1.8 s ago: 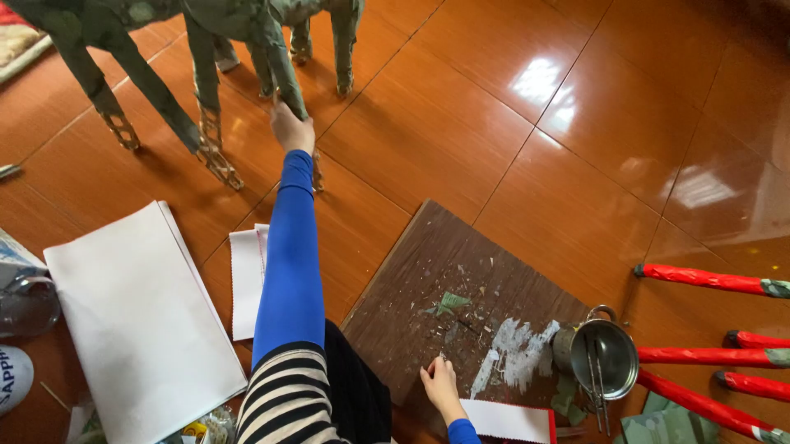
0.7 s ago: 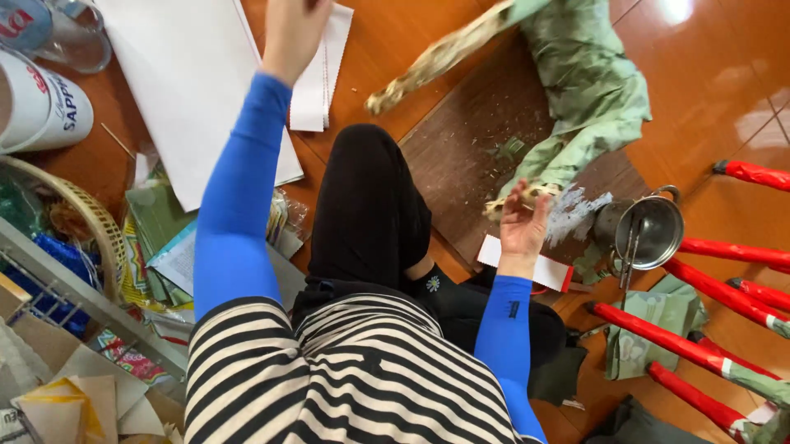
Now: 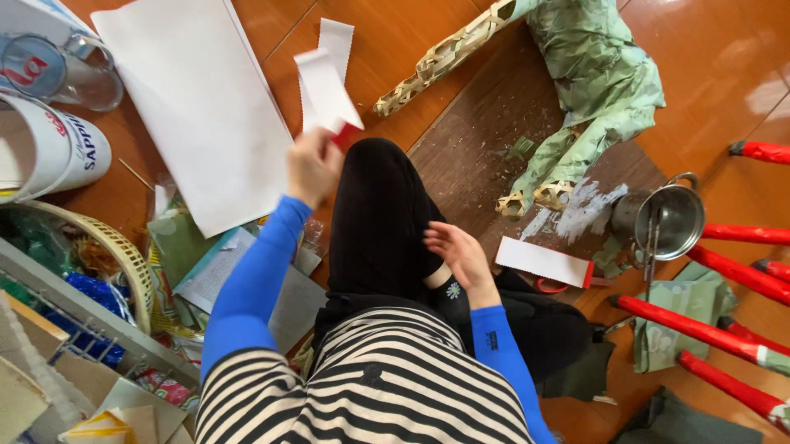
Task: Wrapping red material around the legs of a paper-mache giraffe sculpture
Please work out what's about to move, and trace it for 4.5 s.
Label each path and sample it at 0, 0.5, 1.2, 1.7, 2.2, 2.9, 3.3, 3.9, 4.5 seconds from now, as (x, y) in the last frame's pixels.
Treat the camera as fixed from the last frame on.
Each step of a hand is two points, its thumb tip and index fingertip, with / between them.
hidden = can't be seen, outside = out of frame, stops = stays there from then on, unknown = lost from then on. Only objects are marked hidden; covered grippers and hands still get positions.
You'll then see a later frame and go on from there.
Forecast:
green paper-mache giraffe sculpture: (586, 55) (586, 55) (586, 55) (586, 55) (600, 87) (567, 63) (537, 160) stops
bunch of white-backed serrated paper strips: (327, 96) (405, 242) (522, 380) (476, 365) (476, 365) (476, 365) (501, 369) (608, 376) (608, 376)
dark paper square: hidden hidden (561, 379) (561, 379) (561, 379) (578, 371) (596, 382) (495, 285) (452, 239)
left hand: (330, 142)/(334, 140) (435, 269)/(456, 237) (454, 303)/(470, 292) (483, 137)/(491, 156) (478, 174)/(475, 169) (453, 197)/(459, 207) (458, 283)/(462, 277) (468, 280)/(464, 244) (418, 220)/(424, 222)
right hand: (452, 229)/(433, 220) (472, 284)/(452, 265) (565, 372)/(566, 378) (526, 343)/(535, 358) (522, 352)/(525, 356) (557, 360)/(554, 360) (593, 384)/(598, 380) (515, 304)/(535, 301) (481, 263)/(489, 250)

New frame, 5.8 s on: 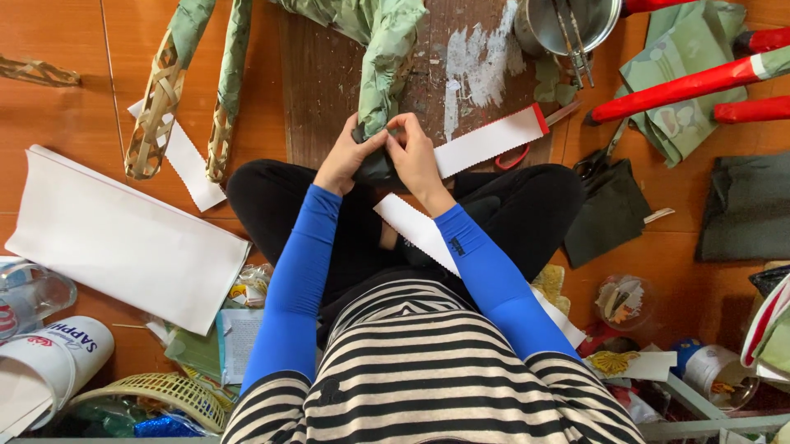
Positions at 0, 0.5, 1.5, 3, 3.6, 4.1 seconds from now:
green paper-mache giraffe sculpture: (346, 15) (348, 16) (362, 21) outside outside (337, 5)
dark paper square: (374, 158) (393, 167) (374, 158) (388, 159) hidden hidden
red paper strip with white back: hidden hidden hidden (537, 58) (460, 176) (457, 175)
left hand: (392, 132)/(369, 107) (393, 139)/(380, 119) (397, 133)/(389, 121) (381, 116)/(364, 111) (377, 118)/(378, 117) (372, 143)/(370, 154)
right hand: (385, 137)/(388, 127) (390, 214)/(389, 205) (406, 148)/(393, 139) (535, 39)/outside (379, 173)/(367, 149) (377, 177)/(367, 142)

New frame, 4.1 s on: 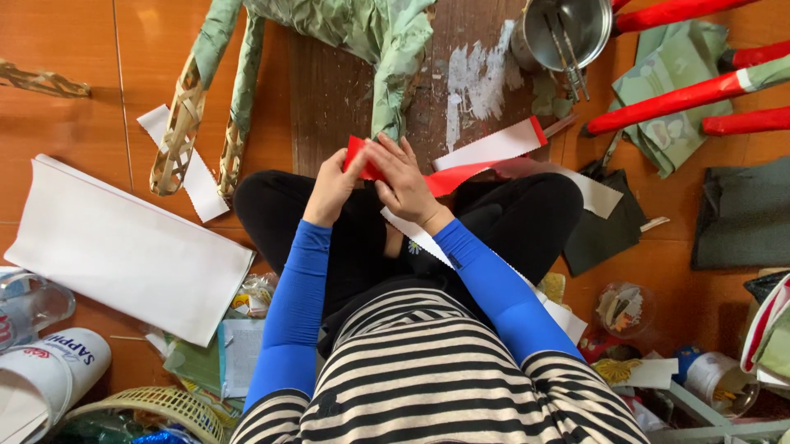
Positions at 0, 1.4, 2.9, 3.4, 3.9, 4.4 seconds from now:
dark paper square: hidden (389, 183) hidden (374, 193) (379, 192) (381, 204)
red paper strip with white back: (451, 179) (438, 161) (398, 87) (405, 126) (441, 142) (414, 158)
left hand: (368, 149)/(367, 160) (396, 157)/(380, 145) (408, 121)/(424, 98) (395, 151)/(379, 145) (400, 157)/(381, 149) (391, 164)/(349, 130)
right hand: (373, 181)/(363, 147) (404, 155)/(412, 162) (368, 159)/(391, 129) (424, 139)/(427, 137) (465, 149)/(470, 140) (375, 134)/(372, 142)

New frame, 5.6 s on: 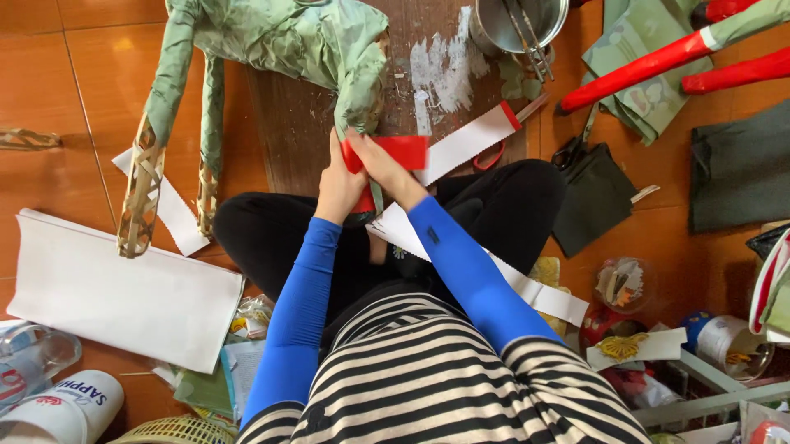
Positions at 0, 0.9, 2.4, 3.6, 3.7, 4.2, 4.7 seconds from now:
green paper-mache giraffe sculpture: (284, 37) (288, 40) (271, 40) (277, 42) (279, 41) (274, 38) (265, 40)
dark paper square: (358, 218) (356, 220) (357, 228) (353, 228) (355, 227) (349, 225) (340, 228)
red paper strip with white back: (377, 158) (369, 148) (352, 163) (348, 166) (349, 166) (346, 165) (338, 168)
long glue applicator sticks: (528, 39) (528, 39) (522, 30) (362, 130) (349, 146) (373, 162) (502, 17)
left hand: (374, 167)/(337, 128) (362, 138)/(331, 118) (348, 123)/(318, 81) (288, 95)/(315, 79) (277, 100)/(315, 82) (262, 103)/(312, 82) (269, 97)/(326, 79)
right hand: (347, 135)/(346, 137) (381, 132)/(388, 128) (463, 59)/(465, 52) (400, 174)/(381, 143) (388, 184)/(370, 152) (393, 179)/(380, 149) (483, 46)/(488, 32)

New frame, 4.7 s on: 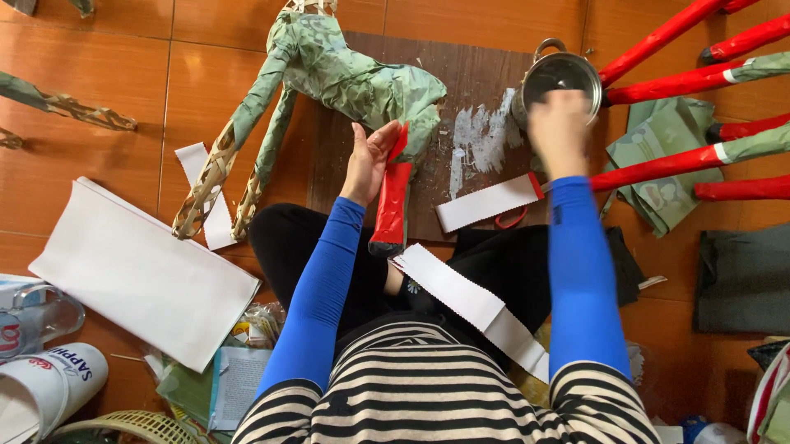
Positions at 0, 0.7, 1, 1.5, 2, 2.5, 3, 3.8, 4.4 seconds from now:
green paper-mache giraffe sculpture: (352, 80) (360, 85) (358, 87) (363, 90) (446, 82) (497, 85) (432, 98) (428, 91) (428, 91)
dark paper square: (385, 248) (395, 247) (393, 249) (391, 253) (456, 236) (566, 194) (535, 174) stops
red paper strip with white back: (393, 195) (401, 182) (401, 183) (403, 186) (463, 168) (545, 137) (522, 130) (521, 122) (521, 122)
long glue applicator sticks: (555, 99) (568, 136) stops
dark paper square: (621, 269) (621, 269) (621, 269) (621, 269) (621, 269) (621, 269) (608, 278) (460, 238) (400, 227)
left hand: (349, 125)/(398, 120) (407, 183)/(384, 165) (404, 188)/(382, 170) (394, 201)/(382, 182) (205, 176)/(203, 166) (328, 212)/(330, 186) (307, 185)/(330, 177) (399, 230)/(417, 229) (349, 219)/(381, 212)
right hand: (535, 119)/(541, 108) (408, 140)/(421, 145) (424, 143)/(442, 128) (425, 146)/(425, 120) (407, 210)/(407, 182) (564, 240)/(566, 233) (565, 293)/(571, 291) (425, 270)/(428, 270) (407, 259)/(395, 252)

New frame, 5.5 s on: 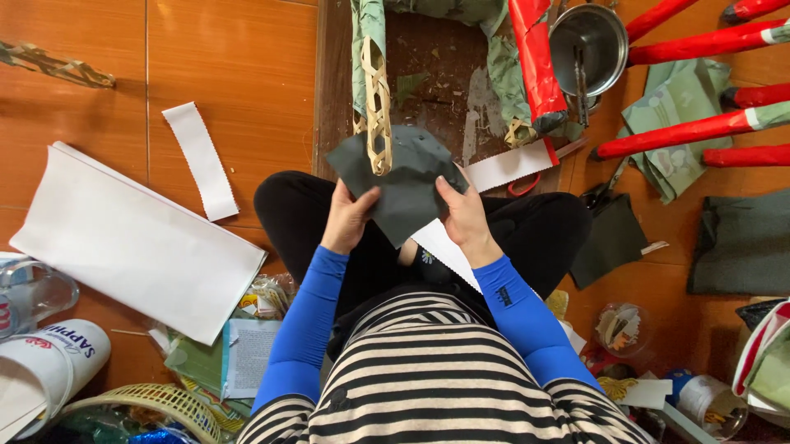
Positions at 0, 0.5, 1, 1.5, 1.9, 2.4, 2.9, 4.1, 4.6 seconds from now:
green paper-mache giraffe sculpture: (430, 12) (430, 12) (430, 12) (430, 12) (430, 12) (427, 12) (421, 24) (424, 27) outside
dark paper square: (551, 121) (551, 121) (551, 121) (551, 121) (551, 121) (551, 121) (551, 121) (551, 121) (564, 142)
red paper strip with white back: (537, 55) (537, 55) (537, 55) (537, 55) (537, 55) (537, 55) (537, 55) (537, 55) (556, 62)
dark paper square: (397, 183) (376, 171) (376, 176) (351, 150) (362, 142) (379, 167) (386, 173) (369, 167) (364, 169)
left hand: (376, 189)/(363, 169) (335, 169)/(312, 146) (343, 172)/(350, 157) (332, 170)/(358, 156) (374, 148)/(349, 130) (372, 130)/(335, 115) (386, 139)/(348, 114) (389, 145)/(361, 120) (377, 133)/(366, 136)
right hand: (436, 175)/(439, 163) (421, 174)/(429, 150) (422, 178)/(431, 148) (393, 163)/(391, 164) (377, 128)/(382, 121) (372, 137)/(379, 132) (421, 148)/(403, 139) (377, 151)/(378, 145) (399, 160)/(394, 145)

